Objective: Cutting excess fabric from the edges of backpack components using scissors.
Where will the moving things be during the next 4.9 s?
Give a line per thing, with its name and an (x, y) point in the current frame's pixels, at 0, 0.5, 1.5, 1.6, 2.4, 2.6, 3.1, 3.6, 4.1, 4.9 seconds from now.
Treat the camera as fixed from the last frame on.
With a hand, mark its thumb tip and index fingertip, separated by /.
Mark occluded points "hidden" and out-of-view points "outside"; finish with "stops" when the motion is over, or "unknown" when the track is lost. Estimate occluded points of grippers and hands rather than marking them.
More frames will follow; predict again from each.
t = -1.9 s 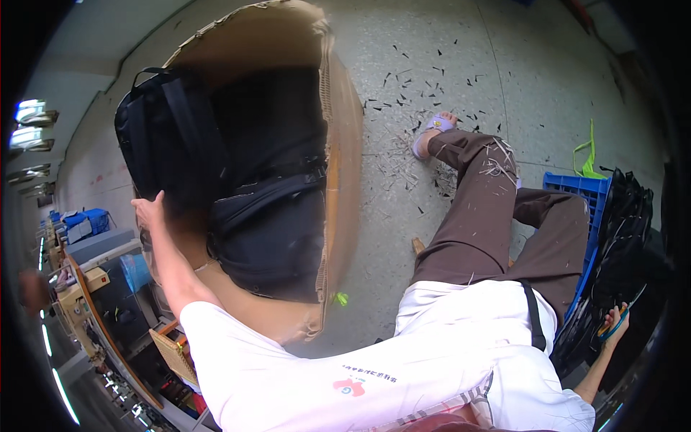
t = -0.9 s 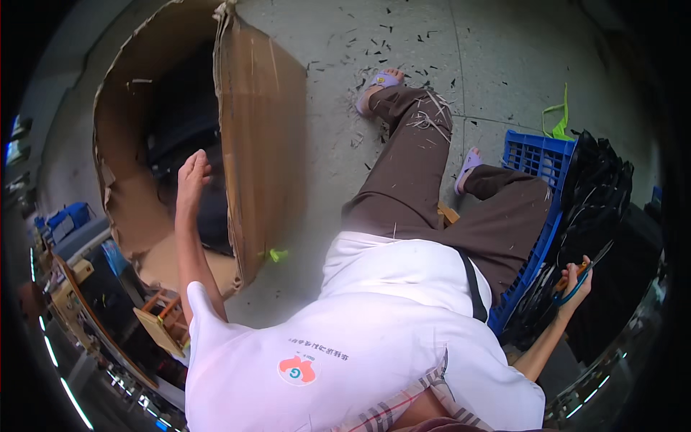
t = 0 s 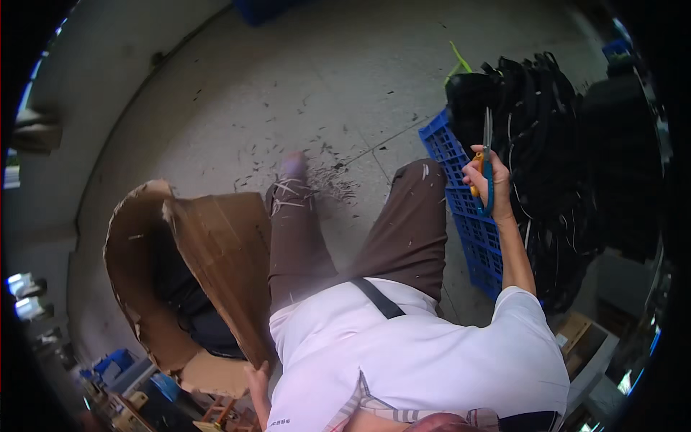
scissors with blue and yellow handles: (485, 162) (543, 253) (635, 246) (638, 246) (486, 271) (473, 227) (486, 235) (474, 249) (469, 262) (459, 258)
large open cardboard box: (197, 281) (187, 291) stops
black backpack panel with straps: (524, 135) (524, 135) (563, 218) (558, 213) (289, 227) (340, 232) (333, 229) (330, 234) (322, 249) (322, 254)
left hand: (265, 366)/(262, 365) (325, 247)/(351, 236) (445, 188)/(450, 157) (460, 169)/(464, 136) (188, 197)/(171, 204) (293, 175)/(280, 176) (265, 177)/(252, 179) (249, 189)/(235, 193) (245, 206)/(229, 210) (235, 218)/(220, 220)
right hand: (464, 167)/(468, 147) (538, 238)/(539, 242) (626, 245)/(636, 215) (627, 248)/(637, 209) (442, 323)/(454, 276) (442, 261)/(449, 223) (463, 305)/(479, 219) (453, 296)/(472, 231) (451, 313)/(471, 250) (447, 300)/(468, 250)

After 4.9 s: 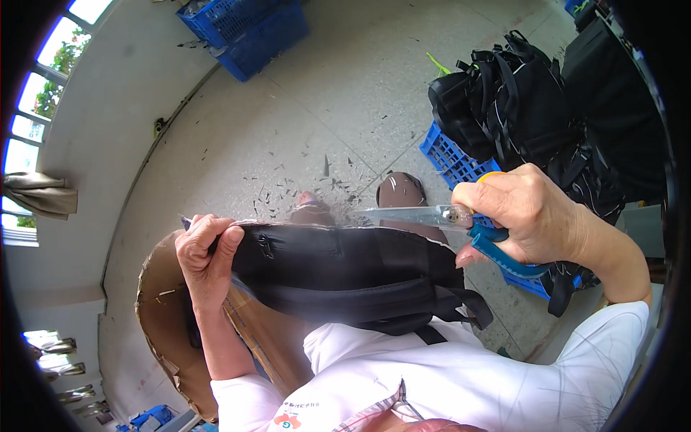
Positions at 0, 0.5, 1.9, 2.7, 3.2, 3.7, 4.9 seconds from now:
scissors with blue and yellow handles: (460, 217) (422, 177) (445, 197) (407, 201) (387, 205) (371, 208) (346, 227)
black backpack panel with straps: (345, 275) (345, 238) (343, 250) (329, 256) (329, 259) (324, 266) (318, 286)
left hand: (246, 225)/(234, 232) (280, 220)/(260, 203) (240, 229)/(238, 209) (242, 235)/(237, 217) (244, 241)/(239, 220) (249, 250)/(238, 225) (262, 259)/(249, 242)
right hand: (460, 263)/(467, 208) (417, 222)/(401, 180) (450, 253)/(447, 187) (415, 252)/(410, 187) (394, 253)/(388, 190) (382, 262)/(374, 195) (355, 268)/(354, 221)

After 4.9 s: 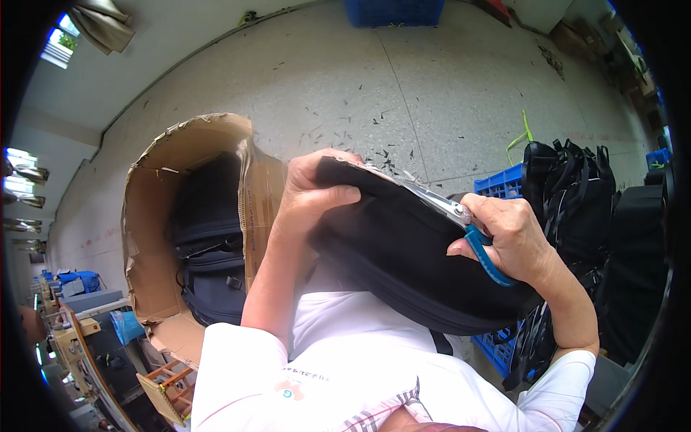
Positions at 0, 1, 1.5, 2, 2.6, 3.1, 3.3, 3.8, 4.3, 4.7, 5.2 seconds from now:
scissors with blue and yellow handles: (461, 215) (432, 200) (595, 160) (586, 185) (524, 150) (504, 250) (497, 289) (521, 283) (485, 222) (472, 205) (463, 201)
black backpack panel with straps: (405, 254) (412, 267) (390, 146) (478, 111) (431, 221) (406, 224) (389, 219) (393, 226) (402, 233) stops
left hand: (357, 195)/(356, 169) (387, 220)/(382, 190) (228, 132)/(218, 94) (303, 164)/(314, 147) (479, 114)/(458, 52) (369, 119)/(362, 111) (350, 116)/(345, 110) (334, 122)/(329, 110) (343, 140)/(342, 123) (347, 143)/(343, 129) (352, 148)/(348, 137)
right hand: (448, 256)/(468, 214) (425, 245)/(440, 200) (608, 172)/(562, 144) (581, 183)/(574, 150) (486, 179)/(502, 131) (480, 254)/(503, 231) (490, 278)/(506, 264) (490, 303)/(517, 263) (465, 268)/(484, 208) (457, 249)/(473, 195) (449, 235)/(470, 192)

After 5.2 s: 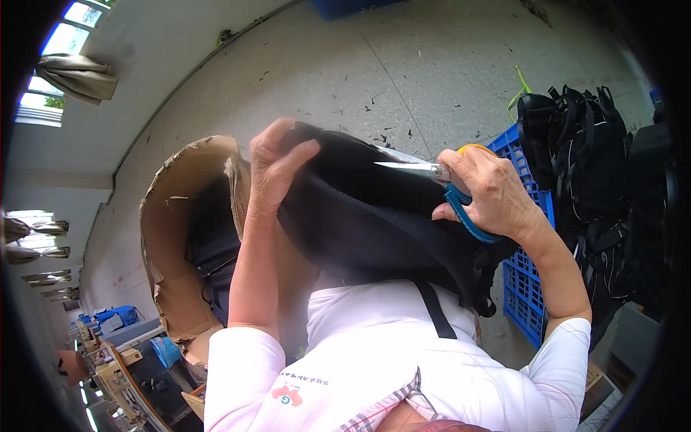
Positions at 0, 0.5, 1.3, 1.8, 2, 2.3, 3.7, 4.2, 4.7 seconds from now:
scissors with blue and yellow handles: (444, 174) (437, 179) (422, 173) (418, 167) (411, 160) (413, 161) (416, 156) (419, 159) (435, 150)
left hand: (314, 145)/(307, 136) (315, 151)/(308, 143) (333, 155)/(321, 150) (335, 156)/(325, 148) (343, 156)/(334, 145) (346, 156)/(336, 137) (353, 155)/(342, 142) (358, 155)/(347, 142) (377, 168)/(340, 105)
right hand: (435, 214)/(449, 163) (426, 210)/(441, 170) (413, 212)/(426, 165) (406, 207)/(419, 159) (399, 202)/(412, 149) (402, 201)/(416, 155) (407, 202)/(420, 148) (409, 195)/(425, 155) (429, 192)/(434, 141)

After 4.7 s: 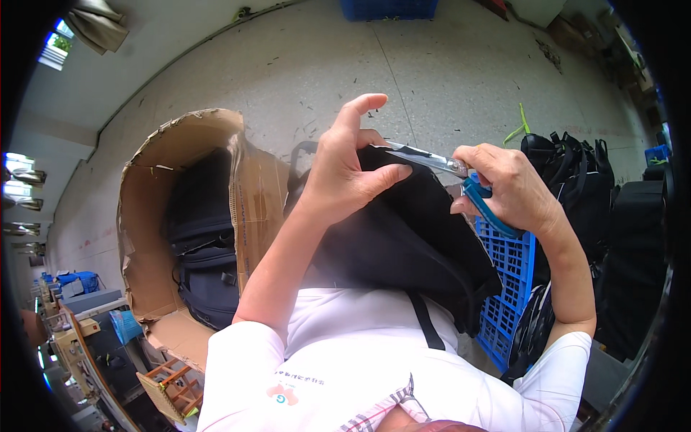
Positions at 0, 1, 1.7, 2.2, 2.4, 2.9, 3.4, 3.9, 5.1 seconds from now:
scissors with blue and yellow handles: (459, 170) (528, 205) (506, 279) (504, 286) (502, 287) (502, 285) (498, 289) (509, 277) (505, 260)
black backpack panel with straps: (397, 232) (373, 238) (354, 232) (348, 233) (347, 234) (345, 234) (344, 237) (346, 236) (360, 241)
left hand: (405, 175)/(382, 106) (361, 144)/(363, 138) (329, 109)/(333, 108) (327, 108)/(330, 108) (323, 107)/(326, 106) (320, 107)/(323, 107) (320, 111)/(324, 110) (320, 115)/(326, 118) (325, 128)/(329, 126)
right hand: (448, 207)/(458, 161) (521, 225)/(510, 198) (495, 306)/(498, 265) (495, 318)/(494, 279) (491, 320)/(493, 279) (491, 315)/(492, 277) (488, 315)/(490, 283) (497, 310)/(502, 269) (483, 283)/(497, 249)

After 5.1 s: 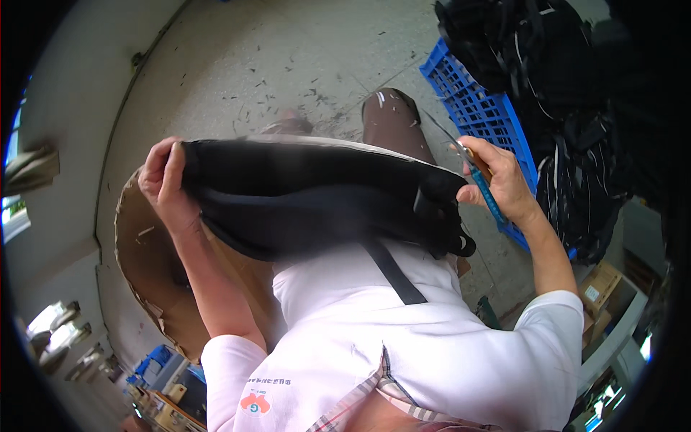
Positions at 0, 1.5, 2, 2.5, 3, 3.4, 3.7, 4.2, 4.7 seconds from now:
scissors with blue and yellow handles: (471, 162) (554, 146) (559, 143) (626, 145) hidden (137, 170) (606, 58) (487, 77) (446, 82)
black backpack panel with straps: (318, 200) (200, 295) stops
black backpack panel with straps: (548, 59) (548, 59) (548, 59) (591, 70) (330, 133) (270, 213) (234, 49) (309, 113) (315, 122)
left hand: (179, 145)/(183, 139) (173, 285)/(170, 281) (182, 225)/(166, 203) (215, 198)/(205, 166) (402, 83)/outside (166, 206)/(147, 138) (81, 152)/(93, 120) (155, 178)/(164, 136) (224, 66)/(219, 39)
right hand: (451, 202)/(456, 151) (536, 139)/(547, 132) (557, 129)/(558, 134) (618, 131)/(621, 134) (640, 241)/(597, 127) (310, 339)/(270, 292) (645, 112)/outside (445, 121)/(441, 71) (409, 116)/(419, 72)

